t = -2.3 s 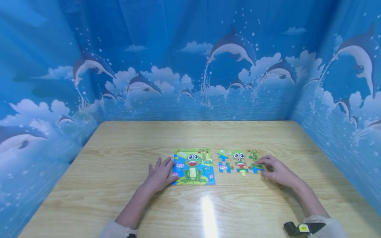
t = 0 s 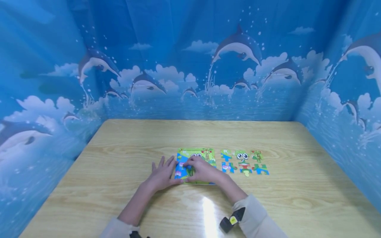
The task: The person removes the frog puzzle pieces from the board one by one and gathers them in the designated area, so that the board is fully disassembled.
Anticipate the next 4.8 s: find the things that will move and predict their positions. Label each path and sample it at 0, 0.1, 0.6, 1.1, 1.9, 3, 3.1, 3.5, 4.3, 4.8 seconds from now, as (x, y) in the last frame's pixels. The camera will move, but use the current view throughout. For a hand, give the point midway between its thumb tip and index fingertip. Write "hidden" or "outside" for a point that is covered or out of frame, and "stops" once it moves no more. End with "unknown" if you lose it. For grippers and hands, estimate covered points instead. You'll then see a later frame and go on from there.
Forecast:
blue corner puzzle piece with pink lotus bud and lily pad edge: (182, 177) (182, 176) (182, 176) (181, 175) (187, 170) (224, 174) (227, 175) (231, 180) (229, 185) (230, 184)
right hand: (183, 174) (183, 175) (183, 175) (183, 175) (188, 170) (225, 174) (227, 175) (232, 180) (229, 186) (229, 186)

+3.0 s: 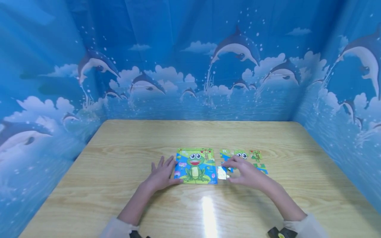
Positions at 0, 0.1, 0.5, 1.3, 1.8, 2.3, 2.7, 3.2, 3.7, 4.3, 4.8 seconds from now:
blue corner puzzle piece with pink lotus bud and lily pad edge: (223, 173) (226, 175) (230, 179) (228, 184) (229, 183) (229, 183) (229, 183) (229, 183) (226, 185) stops
right hand: (224, 173) (226, 175) (231, 179) (228, 185) (228, 185) (228, 185) (228, 185) (228, 185) (225, 180) (198, 173) (193, 174)

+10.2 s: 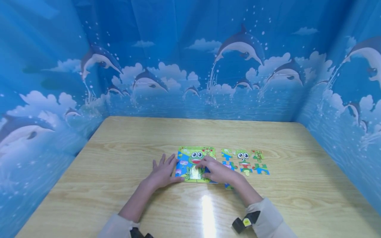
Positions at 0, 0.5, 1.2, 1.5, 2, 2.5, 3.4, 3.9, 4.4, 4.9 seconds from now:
green puzzle piece with frog belly and legs: (195, 173) (195, 173) (197, 170) (207, 168) (238, 173) (249, 180) (251, 185) (251, 185) (251, 185) (247, 187)
right hand: (198, 172) (198, 173) (200, 169) (211, 167) (241, 172) (252, 179) (253, 184) (252, 184) (252, 184) (251, 181)

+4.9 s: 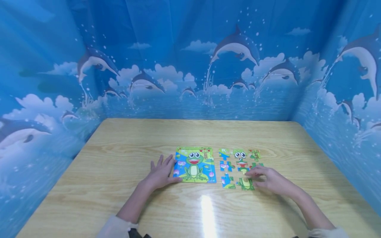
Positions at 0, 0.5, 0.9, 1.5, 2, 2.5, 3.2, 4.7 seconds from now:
right hand: (248, 180) (228, 173) (209, 167) (202, 166) (205, 171) (205, 171) (204, 172) (206, 170)

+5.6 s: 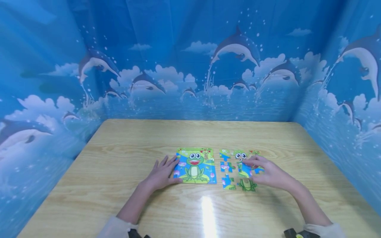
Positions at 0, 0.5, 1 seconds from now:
blue corner puzzle piece with lily pad edge and small print: (245, 170) (260, 174) hidden
right hand: (246, 170) (260, 175) unknown

